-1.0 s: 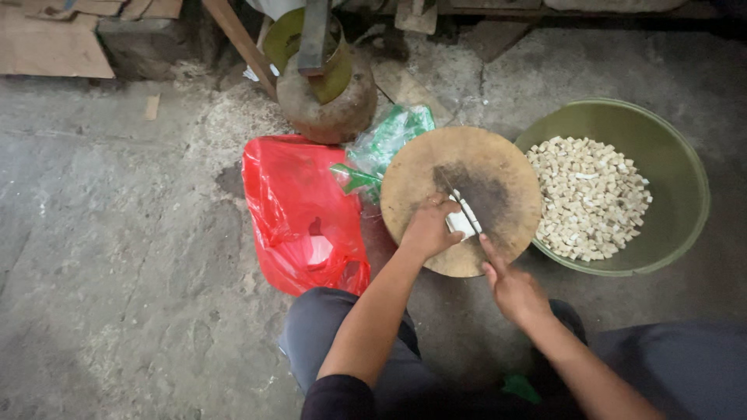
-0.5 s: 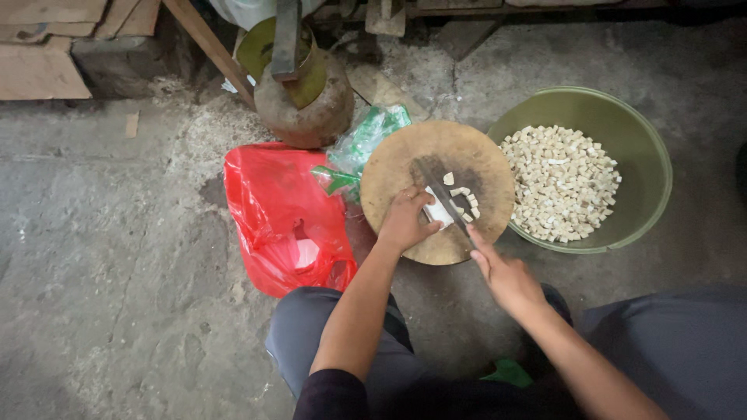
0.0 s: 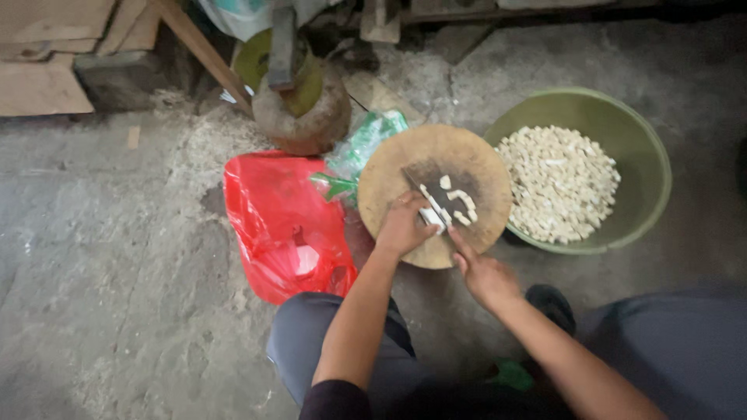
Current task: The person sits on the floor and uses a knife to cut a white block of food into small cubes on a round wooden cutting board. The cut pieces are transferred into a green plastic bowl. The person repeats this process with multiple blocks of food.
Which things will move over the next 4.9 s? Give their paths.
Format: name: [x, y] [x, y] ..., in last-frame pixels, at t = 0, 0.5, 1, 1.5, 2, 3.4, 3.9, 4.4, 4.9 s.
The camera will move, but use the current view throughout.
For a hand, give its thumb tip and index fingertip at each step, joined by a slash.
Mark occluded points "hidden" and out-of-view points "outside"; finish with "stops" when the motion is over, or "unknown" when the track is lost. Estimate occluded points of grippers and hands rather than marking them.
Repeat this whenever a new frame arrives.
large knife with wooden handle: [434, 210] [457, 199] [442, 219] [433, 208] [461, 195] outside [617, 161] [493, 201] [515, 196]
long wrapped white food block: [305, 259] [305, 259] [305, 259] [305, 259] [305, 259] [305, 259] [305, 259] [305, 259] [289, 259]
left hand: [437, 227]/[429, 205] [436, 227]/[427, 205] [434, 228]/[427, 207] [436, 227]/[427, 210] [438, 224]/[430, 206] [489, 110]/[467, 92] [167, 287]/[199, 271] [305, 258]/[307, 251] [317, 228]/[314, 218]
right hand: [454, 257]/[453, 226] [482, 243]/[482, 217] [465, 268]/[463, 236] [455, 259]/[454, 230] [485, 236]/[483, 214] outside [616, 250]/[621, 227] [525, 256]/[533, 248] [515, 246]/[527, 236]

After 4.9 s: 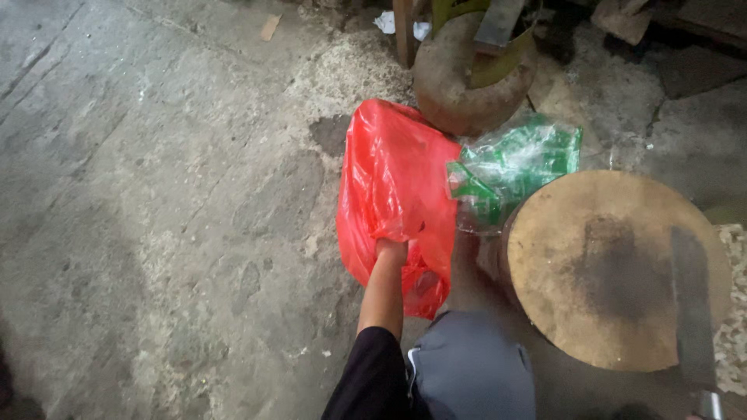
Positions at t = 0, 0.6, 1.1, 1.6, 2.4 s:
large knife with wooden handle: [694, 324] outside outside outside outside
long wrapped white food block: [380, 261] [362, 262] [400, 325] outside outside
left hand: [410, 232]/[410, 218] [367, 268]/[355, 262] [364, 355]/[355, 280] outside outside
right hand: [668, 387]/[683, 378] outside outside outside outside

